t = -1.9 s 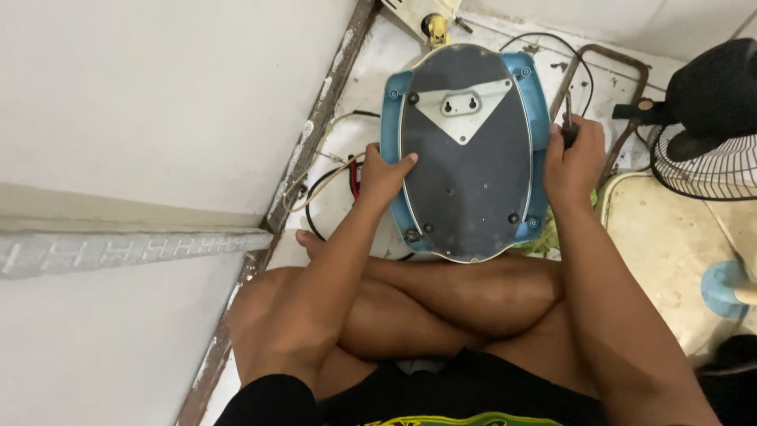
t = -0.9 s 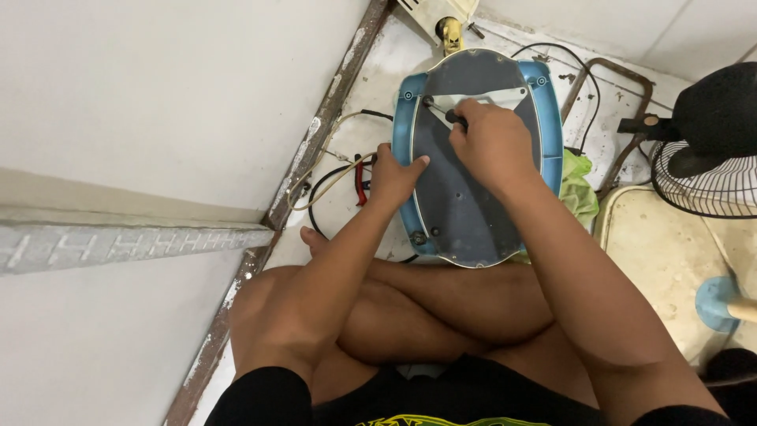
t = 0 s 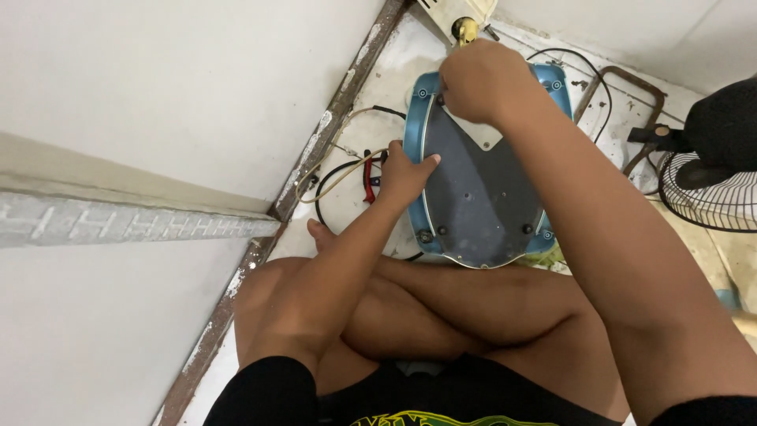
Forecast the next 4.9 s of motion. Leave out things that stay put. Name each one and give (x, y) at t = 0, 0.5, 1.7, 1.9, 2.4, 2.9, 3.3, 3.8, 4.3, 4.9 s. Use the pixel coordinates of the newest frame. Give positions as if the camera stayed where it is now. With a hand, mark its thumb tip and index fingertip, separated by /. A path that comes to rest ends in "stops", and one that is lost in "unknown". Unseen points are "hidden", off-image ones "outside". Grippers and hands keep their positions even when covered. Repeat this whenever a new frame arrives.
right hand: (464, 89)/(463, 89) (451, 78)/(463, 83) (456, 84)/(465, 85) (454, 82)/(460, 74) (435, 61)/(457, 61) (443, 77)/(448, 68) (440, 56)/(462, 47) (420, 60)/(453, 50) (439, 78)/(450, 48) (434, 61)/(455, 34)

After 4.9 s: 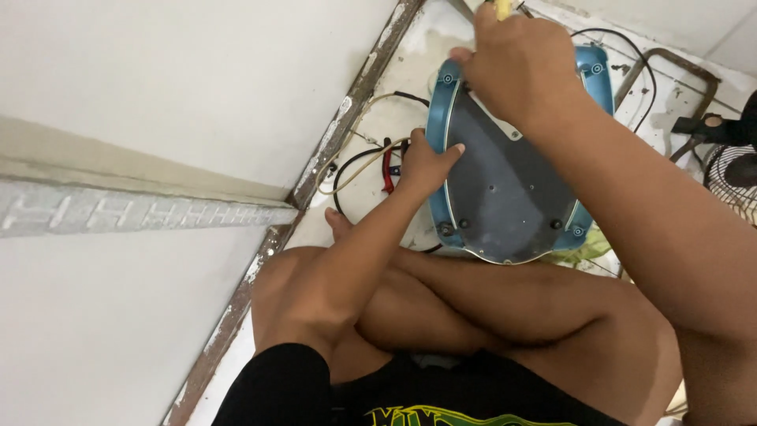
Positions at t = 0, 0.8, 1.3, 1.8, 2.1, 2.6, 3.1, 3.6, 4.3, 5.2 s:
black-handled screwdriver: hidden hidden (539, 106) (636, 117) (638, 119) (637, 117) (634, 114) (632, 116) (635, 114) (560, 150)
left hand: (458, 148)/(430, 136) (460, 151)/(433, 141) (460, 150)/(433, 139) (464, 116)/(453, 79) (470, 95)/(476, 75) (439, 104)/(436, 97) (349, 149)/(347, 152) (342, 152)/(339, 154) (463, 161)/(434, 133) (468, 153)/(425, 126)
right hand: (468, 47)/(492, 18) (496, 65)/(495, 42) (549, 128)/(549, 89) (623, 122)/(643, 116) (628, 119)/(645, 115) (628, 117)/(645, 113) (624, 115)/(642, 111) (623, 117)/(641, 111) (624, 116)/(641, 112) (566, 162)/(563, 154)

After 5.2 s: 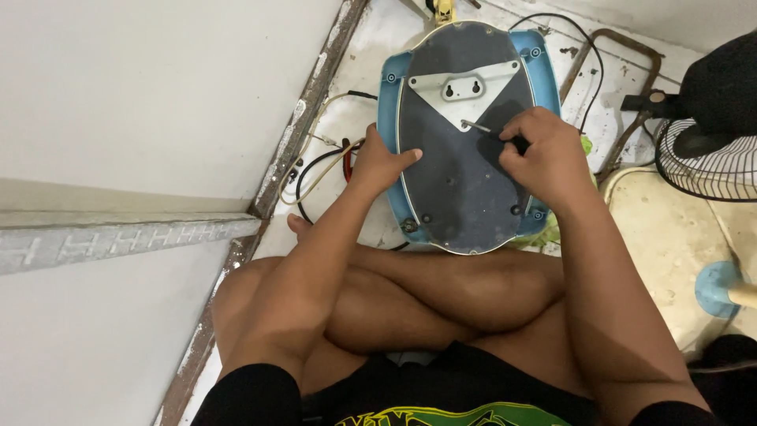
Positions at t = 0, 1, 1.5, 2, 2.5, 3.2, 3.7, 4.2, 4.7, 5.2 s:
black-handled screwdriver: (503, 137) (497, 144) (498, 142) (476, 129) (470, 121) (473, 122) (475, 124) (479, 134) (487, 155) (496, 149)
right hand: (509, 149)/(506, 141) (505, 156)/(502, 149) (509, 155)/(505, 149) (475, 140)/(475, 122) (466, 122)/(478, 112) (481, 125)/(469, 100) (488, 114)/(487, 86) (500, 148)/(496, 139) (483, 160)/(484, 144) (491, 162)/(492, 140)

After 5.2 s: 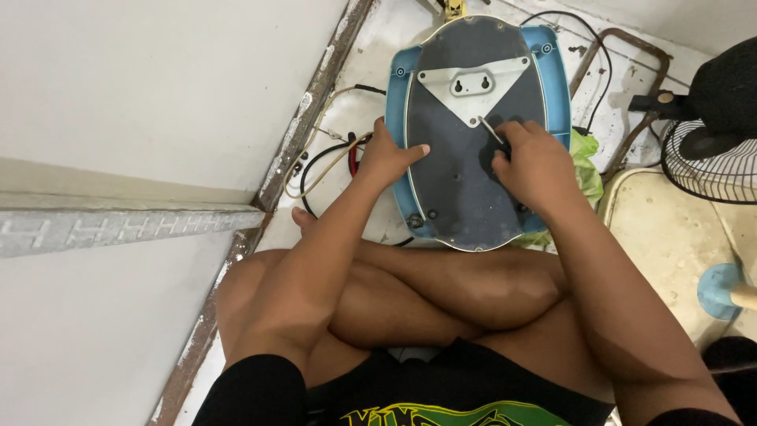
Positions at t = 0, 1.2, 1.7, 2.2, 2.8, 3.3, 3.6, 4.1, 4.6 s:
black-handled screwdriver: (503, 144) (507, 143) (497, 132) (476, 114) (478, 116) (480, 118) (504, 132) (501, 135) (494, 131)
right hand: (498, 157)/(499, 136) (513, 160)/(506, 141) (512, 146)/(504, 134) (484, 98)/(485, 79) (484, 107)/(483, 94) (497, 109)/(482, 94) (522, 147)/(518, 141) (500, 151)/(502, 131) (497, 136)/(498, 131)

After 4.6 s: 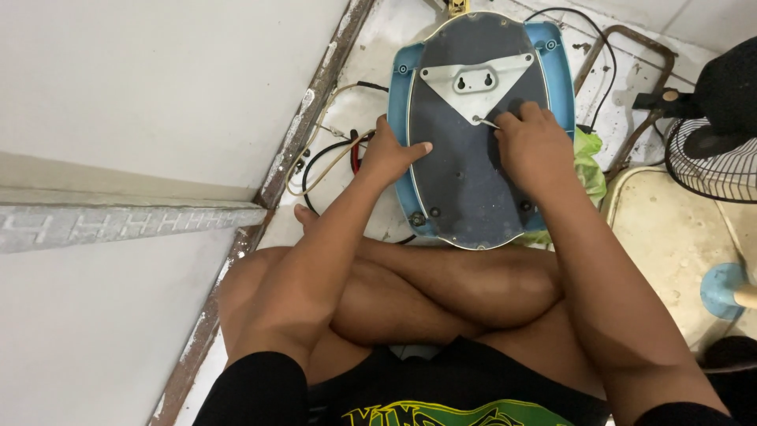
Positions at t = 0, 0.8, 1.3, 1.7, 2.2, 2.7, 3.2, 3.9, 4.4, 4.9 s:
black-handled screwdriver: (498, 128) (480, 121) (471, 127) (473, 124) (493, 115) (511, 121) (511, 125) (531, 120) (558, 99) (550, 101)
triangular metal bracket: (475, 88) (475, 88) (475, 88) (475, 88) (475, 88) (475, 88) (475, 88) (475, 88) (497, 64) (387, 67)
left hand: (429, 142)/(387, 116) (430, 142)/(387, 117) (429, 143)/(387, 118) (430, 144)/(389, 118) (431, 142)/(386, 117) (463, 140)/(468, 117) (424, 125)/(423, 123) (413, 119)/(404, 85) (482, 110)/(482, 30) (331, 57)/(387, 34)
right hand: (501, 133)/(502, 128) (473, 126)/(486, 120) (473, 129)/(480, 118) (476, 129)/(483, 121) (479, 126)/(481, 115) (489, 136)/(485, 127) (486, 140)/(484, 129) (525, 99)/(511, 94) (577, 77)/(541, 82) (575, 73)/(534, 81)

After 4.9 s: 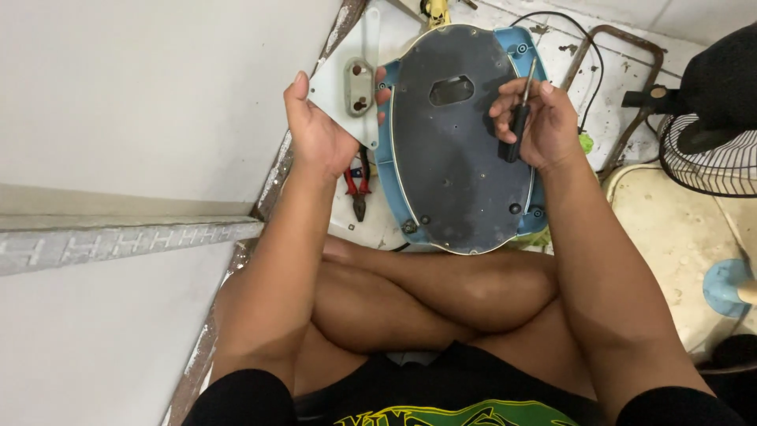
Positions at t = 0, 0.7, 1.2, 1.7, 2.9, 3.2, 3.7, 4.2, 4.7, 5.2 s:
blue and gray fan base: (460, 140) (460, 140) (460, 140) (460, 140) (461, 140) (464, 140) (462, 143) (451, 146) stops
black-handled screwdriver: (522, 110) (521, 109) (520, 111) (520, 112) (563, 101) (566, 99) (561, 110) (546, 121) (532, 119) (534, 117)
triangular metal bracket: (351, 85) (333, 101) (326, 109) (329, 110) (326, 134) stops
left hand: (303, 76)/(357, 51) (348, 130)/(324, 73) (344, 143)/(321, 107) (346, 124)/(330, 102) (451, 118)/(438, 88) (385, 119)/(375, 116) (393, 111)/(383, 115) (390, 110)/(374, 109) (388, 111)/(373, 105) (394, 122)/(375, 112)
right hand: (544, 83)/(506, 91) (542, 84)/(505, 90) (539, 85)/(504, 92) (544, 86)/(506, 89) (547, 101)/(552, 97) (550, 103)/(553, 104) (543, 113)/(543, 114) (529, 123)/(530, 127) (519, 124)/(523, 128) (518, 117)/(527, 122)

